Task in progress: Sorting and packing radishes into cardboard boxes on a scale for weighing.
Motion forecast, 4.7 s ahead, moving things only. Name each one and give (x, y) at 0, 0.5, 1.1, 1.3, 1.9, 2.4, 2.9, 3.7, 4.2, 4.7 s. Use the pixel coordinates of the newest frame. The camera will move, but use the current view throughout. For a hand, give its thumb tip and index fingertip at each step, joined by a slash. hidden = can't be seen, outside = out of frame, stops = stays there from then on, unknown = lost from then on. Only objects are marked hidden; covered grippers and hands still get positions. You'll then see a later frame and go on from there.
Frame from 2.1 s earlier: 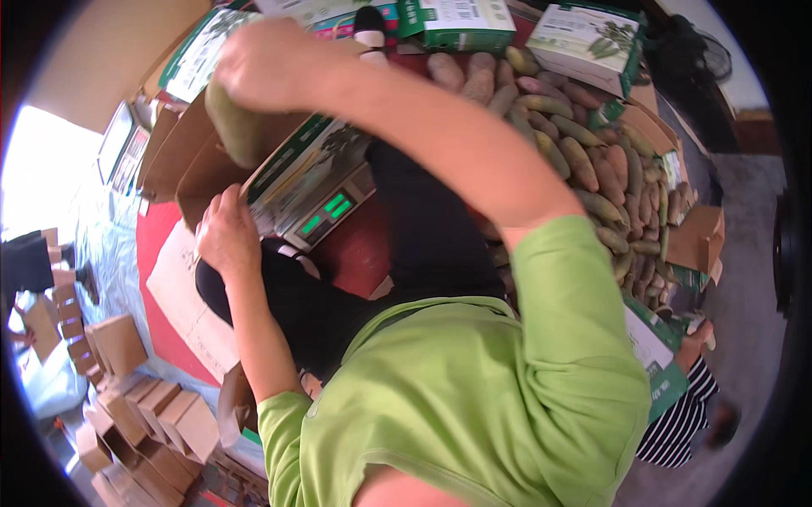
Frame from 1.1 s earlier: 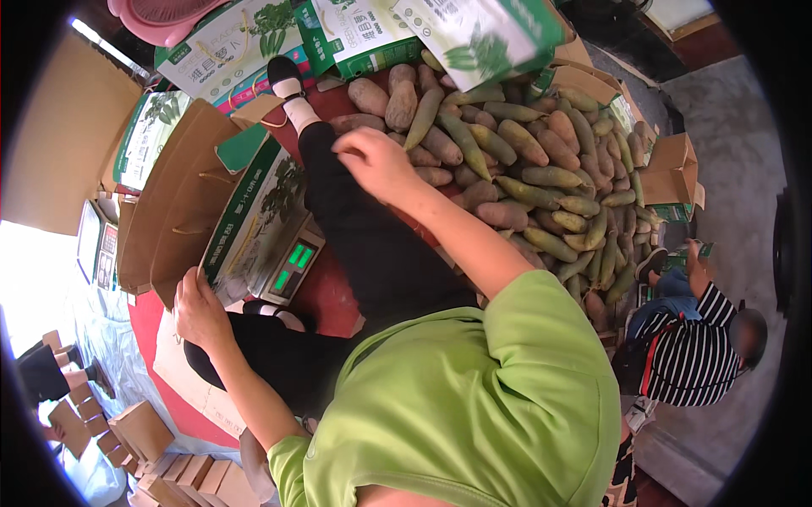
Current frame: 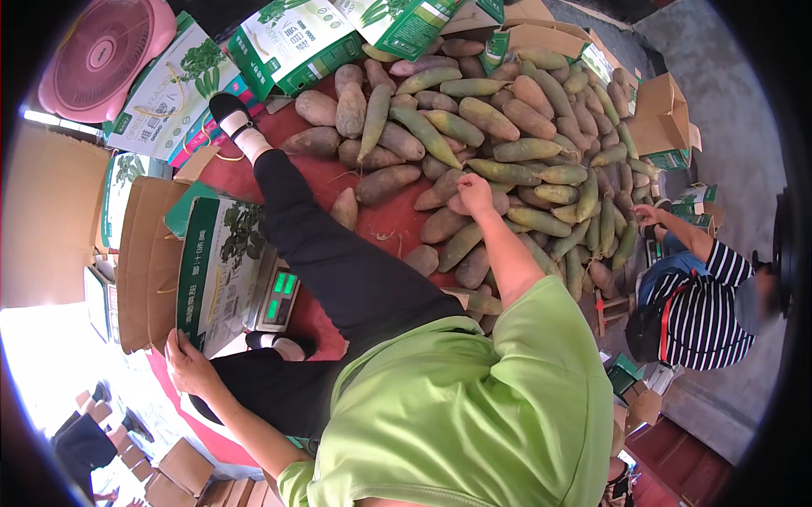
green and white cardboard box: (203, 269) (199, 267) (199, 265) (198, 268) (193, 268) (188, 271) (192, 287) (195, 265) stops
long green radish: (425, 134) (425, 134) (419, 128) (418, 128) (421, 139) (158, 194) hidden hidden hidden hidden
right hand: (460, 186)/(460, 182) (457, 168)/(465, 158) (437, 165)/(450, 147) (434, 164)/(447, 147) (452, 156)/(455, 160) (222, 188)/(216, 157) (172, 267)/(168, 261) (474, 199)/(473, 194) (537, 182)/(535, 174) (544, 184)/(542, 177)

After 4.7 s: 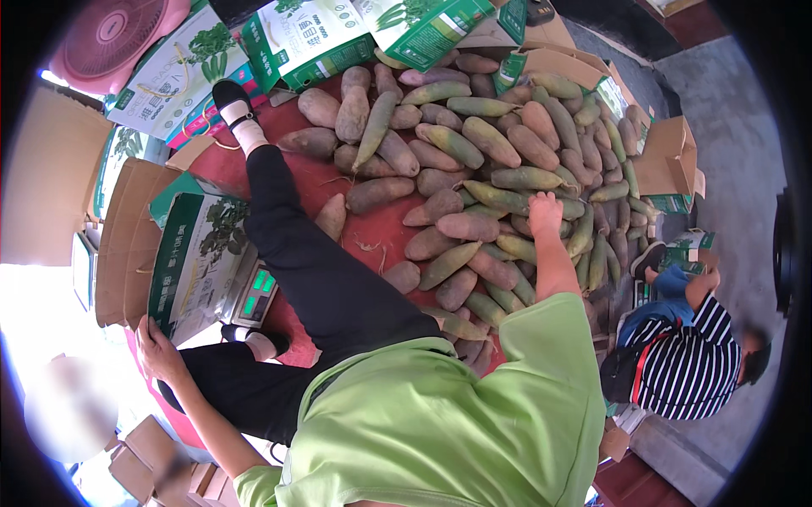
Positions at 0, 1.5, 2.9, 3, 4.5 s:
green and white cardboard box: (175, 256) (141, 286) (148, 290) (148, 291) (156, 293)
left hand: (148, 322)/(143, 319) (162, 293)/(163, 294) (180, 336)/(158, 326) (184, 341)/(161, 330) (211, 459)/(194, 465)
right hand: (535, 212)/(534, 204) (425, 97)/(431, 91) (147, 203)/(147, 200) (145, 202)/(145, 199) (163, 212)/(160, 206)

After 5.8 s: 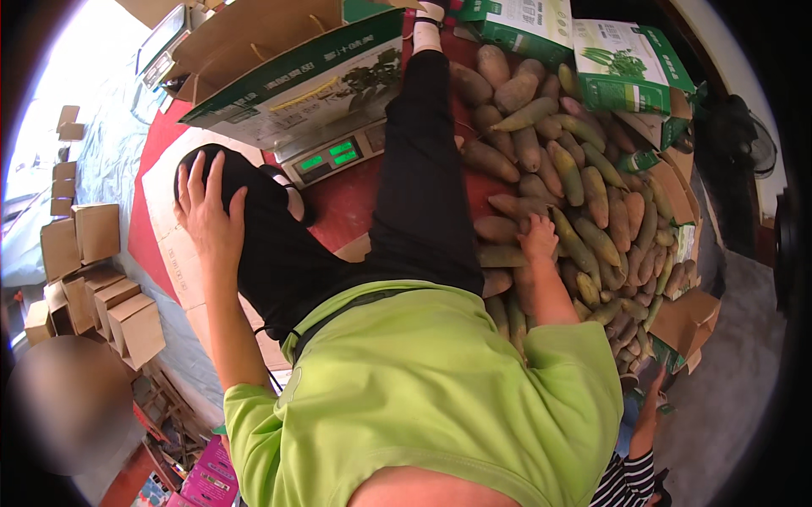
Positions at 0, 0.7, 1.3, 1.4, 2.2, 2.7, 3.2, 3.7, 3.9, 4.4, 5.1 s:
green and white cardboard box: (292, 76) (308, 72) (283, 75) (285, 72) (303, 73) (309, 74) (307, 79) (311, 74) (309, 71) (301, 74) (314, 65)
reddish-brown radish: (539, 238) (551, 241) (539, 13) outside hidden hidden hidden hidden hidden hidden hidden
green radish: (501, 256) (501, 256) (501, 256) (501, 256) (501, 256) (501, 256) (501, 256) (492, 257) (493, 226) (479, 19) hidden
left hand: (238, 189)/(224, 157) (247, 103)/(245, 94) (247, 124)/(253, 112) (246, 120)/(253, 110) (239, 101)/(243, 91) (236, 98)/(239, 89) (239, 96)/(243, 89) (237, 100)/(243, 88) (243, 100)/(248, 90) (241, 100)/(248, 90) (234, 97)/(241, 85)
right hand: (521, 237)/(531, 216) (555, 238)/(576, 225) (591, 43)/(621, 18) outside (514, 79)/(516, 70) (471, 235)/(474, 232) (513, 264)/(526, 252) (494, 270)/(509, 255) (503, 253)/(515, 233) (529, 64)/(557, 34) (491, 154)/(497, 144)

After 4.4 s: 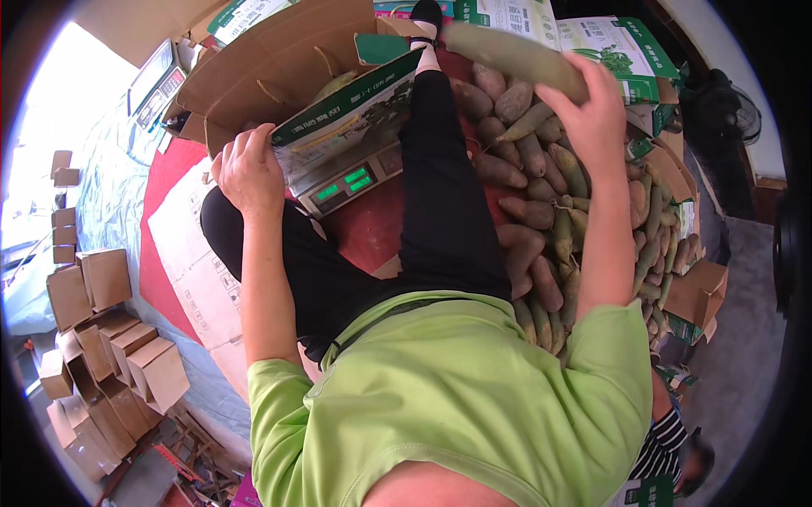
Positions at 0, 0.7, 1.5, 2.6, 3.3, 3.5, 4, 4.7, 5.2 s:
green and white cardboard box: (324, 108) (332, 97) (332, 97) (335, 89) (320, 95) (318, 96) (316, 94) (334, 91) (329, 94)
plump green radish: (588, 236) (588, 236) (588, 236) (598, 236) (538, 21) outside hidden hidden hidden
left hand: (265, 137)/(271, 127) (256, 134)/(261, 121) (253, 138)/(254, 125) (256, 136)/(258, 123) (263, 138)/(268, 127) (264, 138)/(269, 126) (259, 138)/(265, 125) (254, 137)/(255, 123) (247, 140)/(246, 126)
right hand: (546, 88)/(567, 58) (505, 168)/(509, 158) (561, 204)/(557, 204) (596, 229)/(591, 232) (619, 33)/(607, 47) outside (378, 39)/(379, 43) (585, 237)/(590, 236) (610, 219)/(631, 224)

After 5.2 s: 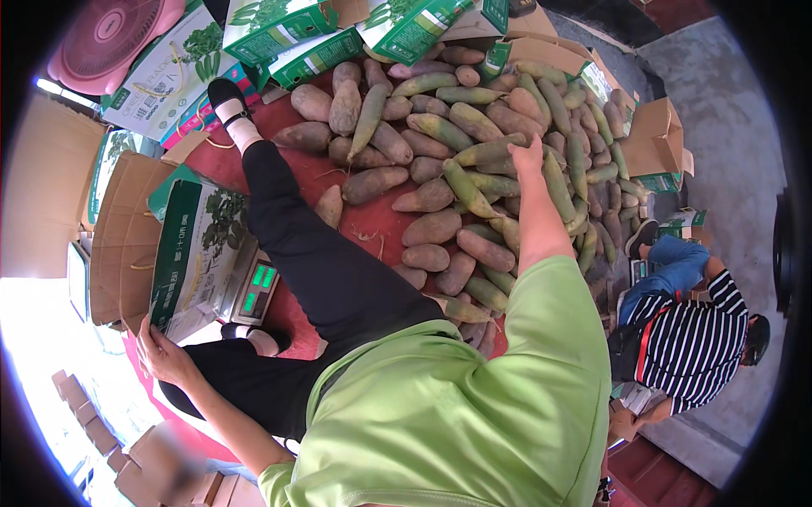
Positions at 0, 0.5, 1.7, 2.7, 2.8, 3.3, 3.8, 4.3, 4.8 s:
brownish-green radish: (490, 151) (478, 161) (499, 123) (351, 95) (352, 96) (373, 177) (395, 206) (404, 215) (406, 206)
right hand: (510, 145)/(535, 133) (487, 169)/(495, 151) (496, 139)/(516, 115) (363, 97)/(385, 51) (361, 101)/(382, 56) (379, 176)/(385, 144) (390, 219)/(392, 190) (397, 232)/(392, 210) (395, 226)/(397, 201)

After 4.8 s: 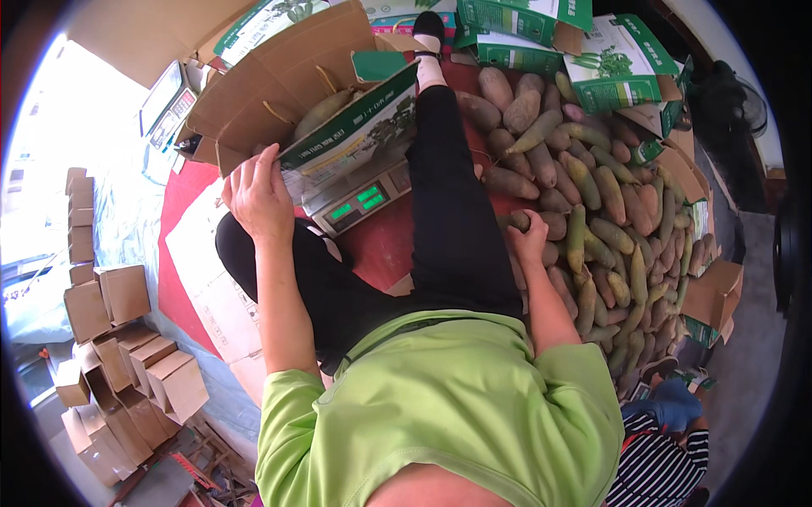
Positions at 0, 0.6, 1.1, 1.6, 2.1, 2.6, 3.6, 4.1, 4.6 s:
green and white cardboard box: (330, 120) (331, 118) (322, 133) (324, 114) (321, 122) (321, 122) (321, 122) (312, 125) (312, 131)
brownish-green radish: (519, 221) outside (294, 126) stops
left hand: (275, 161)/(276, 148) (277, 163)/(278, 150) (276, 166)/(277, 151) (270, 162)/(267, 141) (270, 161)/(261, 139) (265, 162)/(255, 140) (213, 169)/(221, 171) (216, 168)/(211, 163) (215, 171)/(207, 161)
right hand: (512, 229)/(526, 211) outside (261, 111)/(252, 75) (510, 210)/(511, 202) (500, 250)/(499, 244) (499, 247)/(499, 241) (468, 110)/(466, 102) (411, 70)/(402, 66) (427, 69)/(417, 63)

